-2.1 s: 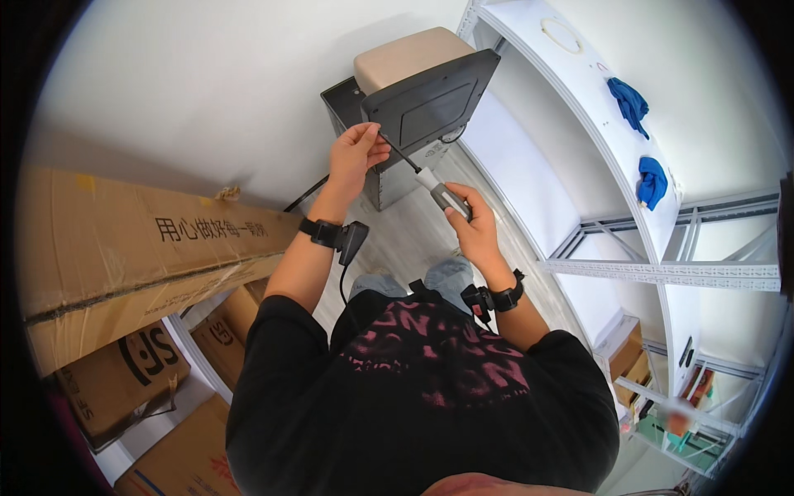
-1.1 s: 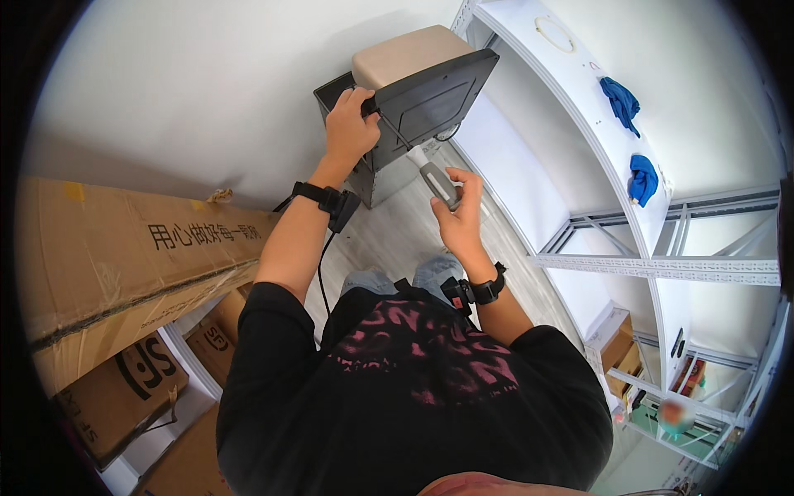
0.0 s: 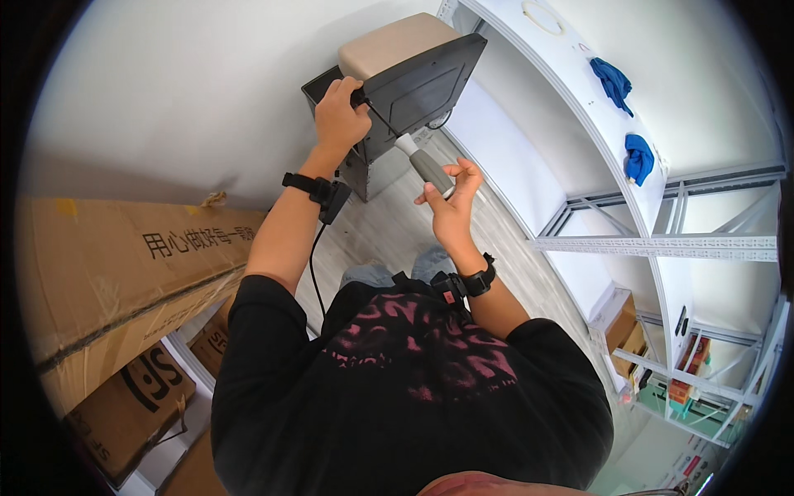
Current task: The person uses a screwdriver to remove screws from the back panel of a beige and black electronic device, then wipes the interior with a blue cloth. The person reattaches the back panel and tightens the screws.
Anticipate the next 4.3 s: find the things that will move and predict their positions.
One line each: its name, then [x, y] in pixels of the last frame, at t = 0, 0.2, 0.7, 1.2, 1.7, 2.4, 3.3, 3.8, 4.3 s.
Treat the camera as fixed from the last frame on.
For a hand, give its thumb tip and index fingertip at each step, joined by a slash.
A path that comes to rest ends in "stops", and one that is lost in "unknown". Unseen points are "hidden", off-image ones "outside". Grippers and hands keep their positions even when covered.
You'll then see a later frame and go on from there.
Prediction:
gray-handled screwdriver: [411, 149] [415, 146] [414, 144] [413, 146] [432, 154] [576, 159] [605, 152] [578, 120] [521, 121]
small screw: hidden hidden hidden hidden hidden hidden hidden [555, 78] [470, 90]
left hand: [362, 104]/[358, 86] [361, 105]/[358, 87] [360, 104]/[357, 86] [361, 104]/[356, 85] [363, 106]/[355, 86] [534, 113]/[532, 110] [580, 102]/[576, 101] [552, 72]/[553, 76] [465, 85]/[469, 88]
right hand: [437, 173]/[451, 159] [442, 169]/[449, 157] [446, 165]/[448, 159] [457, 161]/[439, 164] [473, 169]/[455, 170] [578, 182]/[572, 170] [610, 163]/[606, 156] [589, 132]/[581, 124] [538, 132]/[528, 123]

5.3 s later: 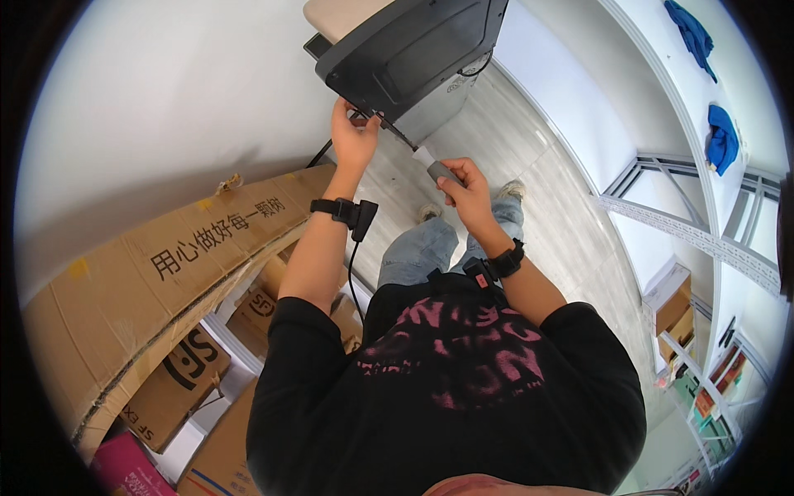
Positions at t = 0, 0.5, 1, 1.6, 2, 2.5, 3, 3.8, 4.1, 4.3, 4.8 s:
gray-handled screwdriver: [428, 161] [417, 154] [416, 151] [414, 152] [417, 149] stops
right hand: [440, 179]/[440, 166] [427, 181]/[434, 159] [441, 168]/[443, 160] [446, 171]/[446, 165] [442, 167]/[440, 167] [450, 160]/[452, 159] [453, 159]/[452, 161] [457, 158]/[449, 174] [452, 156]/[456, 160] [442, 161]/[443, 168] [445, 159]/[448, 174]

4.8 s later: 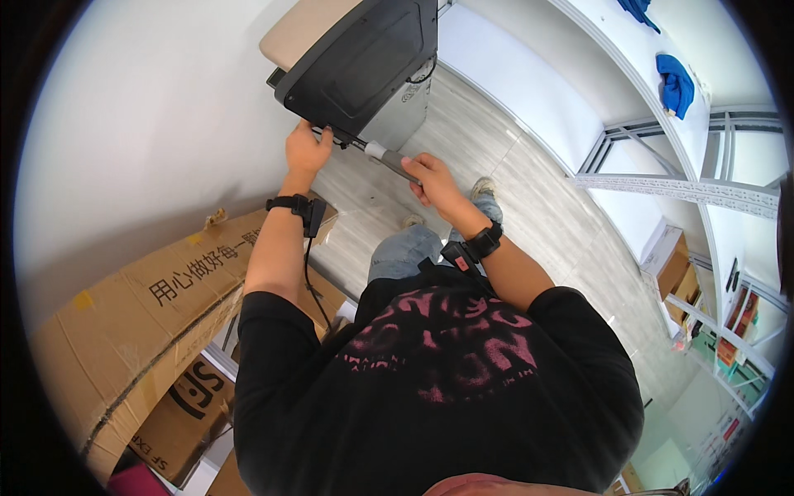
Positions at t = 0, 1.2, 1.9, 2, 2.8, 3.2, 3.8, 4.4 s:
gray-handled screwdriver: [378, 153] [608, 77] [616, 71] [604, 66] [438, 141] [408, 172] [391, 177] [388, 169]
small screw: hidden [609, 19] [601, 17] [586, 10] [369, 121] [356, 156] [351, 143] hidden
left hand: [327, 128]/[317, 119] [535, 40]/[532, 37] [585, 12]/[583, 16] [568, 4]/[571, 11] [359, 123]/[368, 124] [350, 156]/[356, 158] [347, 148]/[349, 148] [345, 144]/[336, 136]
right hand: [403, 158]/[409, 173] [620, 96]/[605, 94] [631, 88]/[620, 80] [621, 82]/[609, 74] [463, 155]/[454, 134] [431, 186]/[426, 166] [404, 194]/[404, 181] [404, 187]/[412, 173]

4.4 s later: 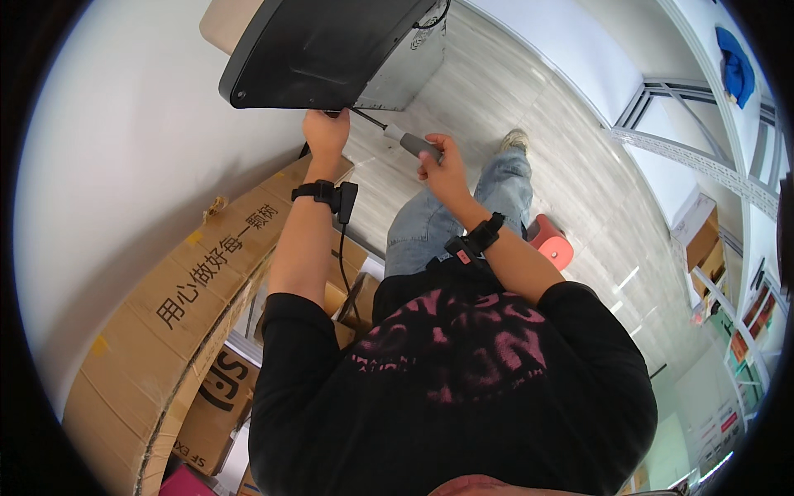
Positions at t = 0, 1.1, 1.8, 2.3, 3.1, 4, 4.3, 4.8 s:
gray-handled screwdriver: [398, 135] [400, 129] [398, 134] [397, 137] [404, 133] [520, 103] [570, 58] [698, 15]
right hand: [419, 156]/[428, 138] [424, 140]/[430, 139] [421, 149]/[426, 151] [423, 139]/[423, 143] [434, 135]/[432, 150] [556, 120]/[549, 134] [588, 95]/[580, 99] [686, 46]/[688, 44]

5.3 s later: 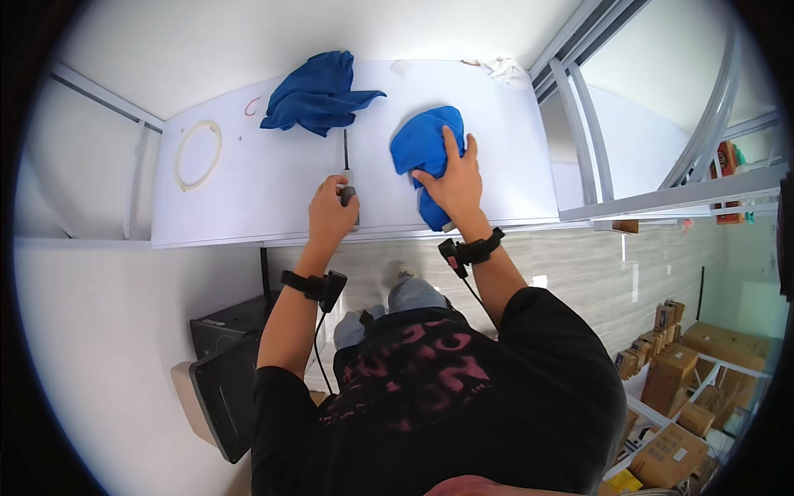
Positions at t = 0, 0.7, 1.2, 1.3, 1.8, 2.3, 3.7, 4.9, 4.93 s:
bright blue cloth: [428, 151] [320, 211] [235, 400] [225, 411] [209, 403] [226, 453] [226, 439] [186, 386] [183, 378]
left hand: [353, 198]/[344, 182] [290, 263]/[275, 216] [242, 410]/[213, 402] [244, 437]/[218, 424] [239, 440]/[224, 439] stops
right hand: [420, 174]/[448, 129] [349, 235]/[339, 190] [250, 419]/[204, 395] [240, 422]/[200, 408] [218, 408]/[193, 405] [239, 459]/[221, 460] [235, 441]/[218, 445] [195, 390]/[177, 385] [193, 384]/[175, 379]

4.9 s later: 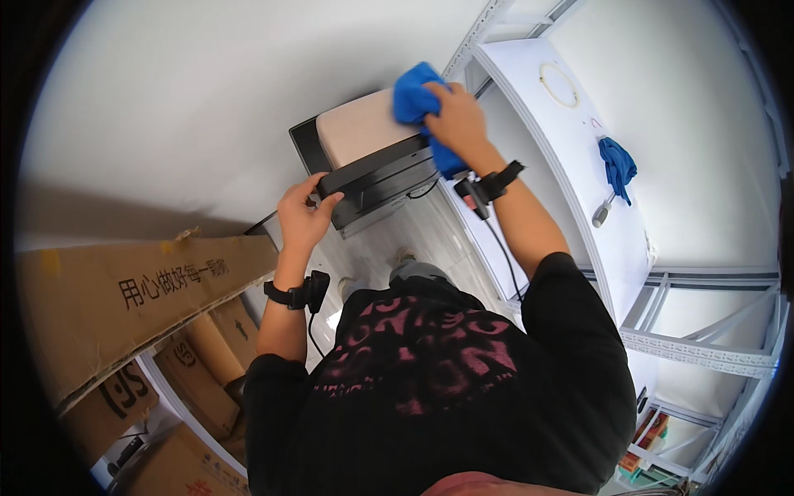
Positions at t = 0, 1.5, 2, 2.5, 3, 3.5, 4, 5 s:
bright blue cloth: [418, 99] [477, 116] [465, 122] [463, 144] [391, 188] [445, 165] [429, 177] [363, 225]
left hand: [336, 196]/[322, 175] [422, 157]/[425, 129] [429, 150]/[437, 129] [343, 197]/[346, 164] [332, 194]/[349, 160] [330, 192]/[346, 158] [330, 192]/[346, 158] [334, 202]/[342, 160]
right hand: [429, 116]/[424, 88] [484, 128]/[483, 103] [481, 150]/[482, 121] [458, 167]/[476, 137] [392, 206]/[398, 182] [437, 183]/[446, 157] [431, 194]/[436, 163] [378, 240]/[359, 219]

